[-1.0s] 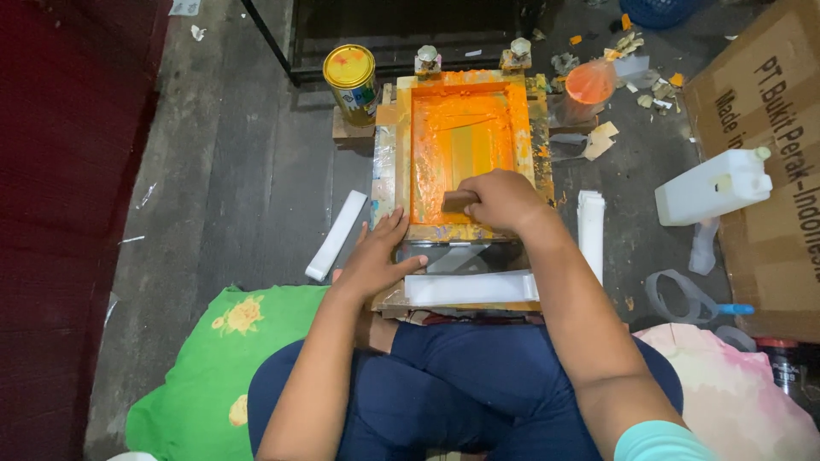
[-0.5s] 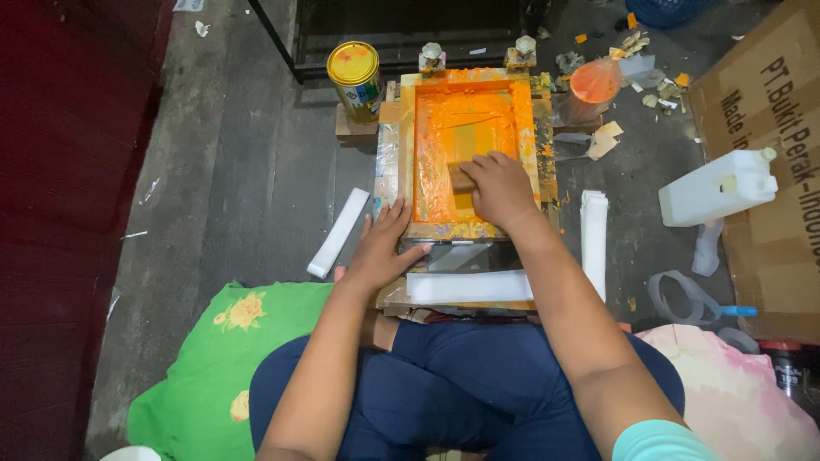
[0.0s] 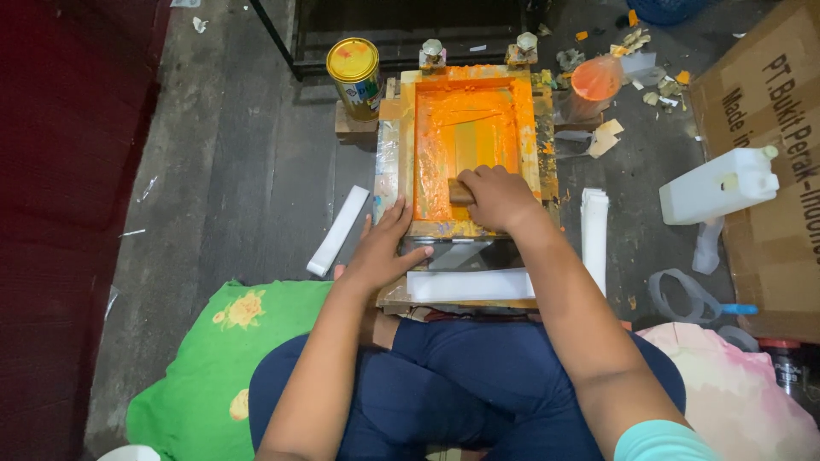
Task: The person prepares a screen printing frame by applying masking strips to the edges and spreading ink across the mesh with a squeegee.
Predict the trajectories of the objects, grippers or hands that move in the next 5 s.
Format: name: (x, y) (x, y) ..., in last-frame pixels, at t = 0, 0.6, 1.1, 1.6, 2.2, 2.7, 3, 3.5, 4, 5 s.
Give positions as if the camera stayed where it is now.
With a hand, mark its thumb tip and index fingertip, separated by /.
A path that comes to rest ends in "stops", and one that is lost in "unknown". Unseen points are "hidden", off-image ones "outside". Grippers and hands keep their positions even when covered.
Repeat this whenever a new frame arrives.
small wooden squeegee: (469, 191) (466, 211) (465, 189) (470, 169) (468, 184) (466, 211) (466, 208) (466, 207) (465, 183) (465, 193)
left hand: (435, 251)/(412, 206) (431, 265)/(410, 217) (433, 262)/(411, 215) (431, 250)/(408, 205) (433, 261)/(410, 209) (429, 276)/(407, 226) (425, 272)/(406, 227) (427, 264)/(406, 220) (429, 252)/(408, 208) (431, 248)/(409, 203)
right hand: (472, 207)/(462, 181) (479, 222)/(461, 210) (478, 200)/(458, 183) (484, 180)/(469, 154) (478, 202)/(468, 174) (486, 223)/(466, 212) (485, 220)/(463, 208) (487, 218)/(464, 207) (487, 193)/(465, 180) (481, 210)/(465, 183)

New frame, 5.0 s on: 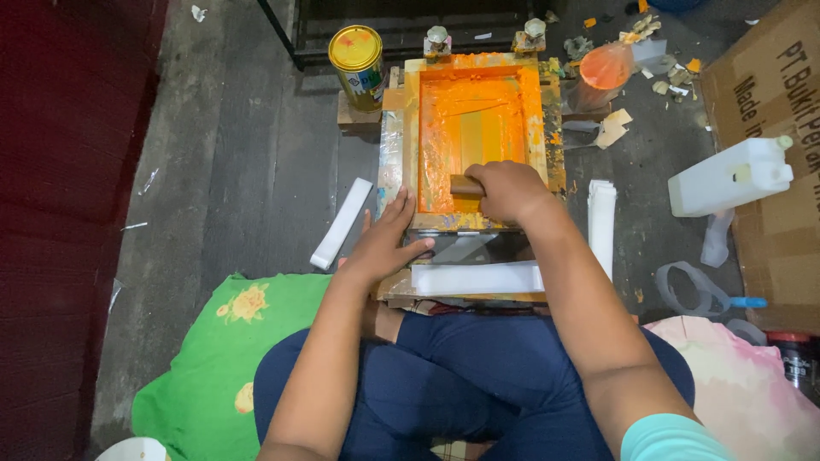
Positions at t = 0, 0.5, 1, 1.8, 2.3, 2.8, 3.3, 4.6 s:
small wooden squeegee: (470, 186) (468, 203) (467, 205) (470, 168) (470, 170) (469, 193) (468, 187) (469, 197)
left hand: (436, 241)/(413, 196) (436, 250)/(413, 204) (434, 250)/(413, 204) (434, 240)/(413, 199) (435, 236)/(414, 197) (436, 251)/(413, 205) (434, 253)/(412, 208) (431, 254)/(412, 215)
right hand: (487, 203)/(470, 175) (491, 214)/(466, 194) (489, 215)/(465, 204) (491, 176)/(471, 163) (483, 186)/(466, 159) (480, 206)/(463, 179) (483, 200)/(464, 177) (490, 205)/(475, 197)

